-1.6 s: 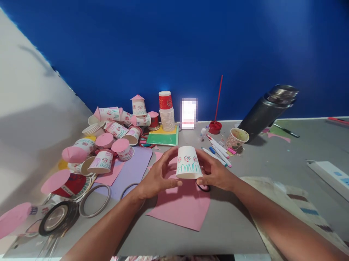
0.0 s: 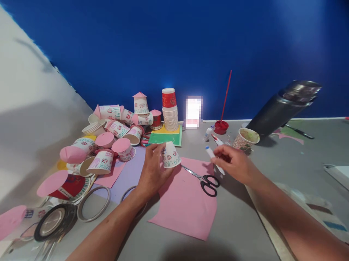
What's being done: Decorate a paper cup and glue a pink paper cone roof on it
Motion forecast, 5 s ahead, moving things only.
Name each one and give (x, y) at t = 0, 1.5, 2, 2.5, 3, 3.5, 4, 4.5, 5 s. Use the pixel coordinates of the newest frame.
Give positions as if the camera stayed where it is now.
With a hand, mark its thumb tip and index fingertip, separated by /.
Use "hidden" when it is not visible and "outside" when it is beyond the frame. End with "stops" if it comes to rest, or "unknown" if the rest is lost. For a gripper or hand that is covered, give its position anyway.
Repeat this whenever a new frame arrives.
white paper cup with drawn grass, window and door: (171, 155) (194, 164) (192, 169) (189, 165) (191, 169) (181, 157) (174, 163) (177, 162) (177, 162)
white marker with blue end: (215, 160) (213, 152) (210, 154) (212, 152) (210, 154) (215, 150) (199, 154) (205, 148) (209, 148)
black-handled scissors: (203, 181) (203, 181) (203, 181) (203, 181) (203, 181) (203, 181) (197, 171) (199, 167) (202, 155)
left hand: (171, 163)/(168, 144) (193, 183)/(188, 153) (183, 185)/(186, 149) (179, 182)/(183, 152) (183, 185)/(187, 151) (170, 166)/(178, 147) (166, 172)/(173, 156) (161, 181)/(161, 159) (176, 214)/(184, 212)
right hand: (211, 158)/(214, 158) (202, 185)/(203, 146) (195, 186)/(196, 152) (197, 185)/(198, 150) (196, 182)/(196, 153) (206, 164)/(202, 149) (200, 176)/(195, 166) (204, 168)/(199, 158) (207, 160)/(205, 158)

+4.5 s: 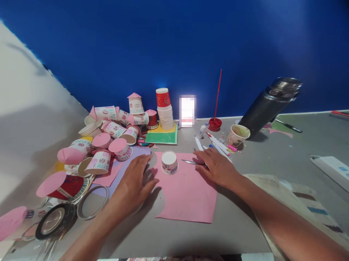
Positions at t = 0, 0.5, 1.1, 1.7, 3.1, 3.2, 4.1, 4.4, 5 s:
black-handled scissors: (193, 163) (196, 152) (207, 146) stops
pink paper sheet with scalloped edge: (187, 188) (187, 188) (187, 188) hidden (183, 180) (183, 180) (183, 180) (183, 173) (186, 171)
left hand: (157, 179)/(156, 157) (172, 209)/(179, 206) (205, 223)/(212, 199) unknown
right hand: (198, 164)/(194, 156) (201, 157)/(200, 155) (202, 158)/(197, 158) (201, 160)/(197, 159) (198, 161)/(196, 160) stops

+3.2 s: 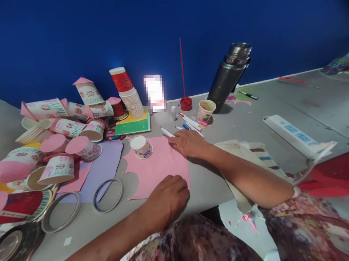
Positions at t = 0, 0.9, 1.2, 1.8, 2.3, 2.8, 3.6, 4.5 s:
pink paper sheet with scalloped edge: (159, 166) (159, 166) (157, 159) (157, 157) (153, 173) stops
left hand: (183, 195)/(187, 200) (183, 192)/(189, 187) (176, 175)/(184, 176) (181, 166)/(184, 172) (184, 186)/(185, 188) (192, 192)/(189, 192) (189, 199)/(189, 198) unknown

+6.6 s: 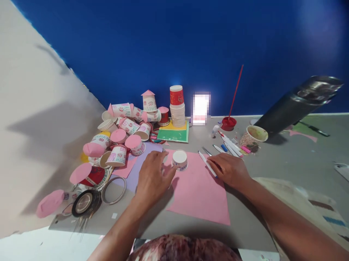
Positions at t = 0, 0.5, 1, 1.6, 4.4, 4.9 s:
paper cup house with pink cone roof: (120, 110) (120, 110) (120, 110) (120, 110) (118, 114) (81, 109)
left hand: (172, 166)/(169, 157) (179, 161)/(178, 151) (132, 170)/(134, 171) (104, 176)/(110, 173) (119, 118)/(113, 103) (83, 114)/(79, 98)
right hand: (209, 161)/(208, 163) (208, 161)/(207, 164) (210, 163)/(207, 166) (212, 169)/(209, 168) unknown

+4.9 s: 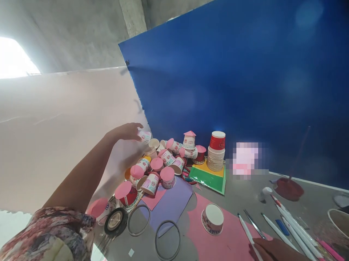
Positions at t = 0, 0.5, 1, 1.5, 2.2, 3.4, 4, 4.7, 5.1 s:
white marker with blue end: hidden (253, 241) (254, 240) (255, 241) (254, 234) (279, 222) (269, 220) (262, 224) (259, 225)
pink paper sheet with scalloped edge: (221, 241) (221, 241) (221, 241) (221, 241) (221, 241) outside outside outside outside
thin grey metal ring: (167, 241) (167, 241) (167, 241) (167, 241) (167, 241) (167, 241) (167, 241) (167, 241) (172, 233)
paper cup house with pink cone roof: (143, 135) (147, 141) stops
left hand: (144, 140)/(144, 127) (167, 166)/(169, 164) (181, 239)/(187, 220) (180, 233)/(183, 223) (213, 249)/(216, 233) outside outside outside (174, 245)/(177, 218)

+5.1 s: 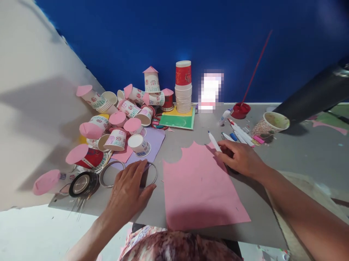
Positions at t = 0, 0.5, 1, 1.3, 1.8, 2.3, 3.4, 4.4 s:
white marker with blue end: (215, 144) (220, 139) (221, 144) (219, 145) (214, 177) (215, 182) (220, 189) (217, 187)
pink paper sheet with scalloped edge: (202, 188) (202, 188) (192, 194) (187, 193) stops
thin grey metal ring: (146, 175) (199, 160) (191, 158) (188, 159) (190, 159) (194, 161) (188, 160) (186, 160)
left hand: (150, 183)/(148, 163) (201, 172)/(203, 149) (190, 204)/(203, 180) (188, 185)/(194, 166) (191, 169)/(192, 145) (191, 168)/(190, 152) (180, 166)/(186, 172) (177, 166)/(181, 173)
right hand: (217, 153)/(217, 151) (222, 148)/(223, 148) (222, 153)/(218, 142) (221, 153)/(219, 148) (212, 178)/(214, 185) (219, 180)/(222, 187) (220, 183)/(220, 190) (215, 179)/(220, 187)

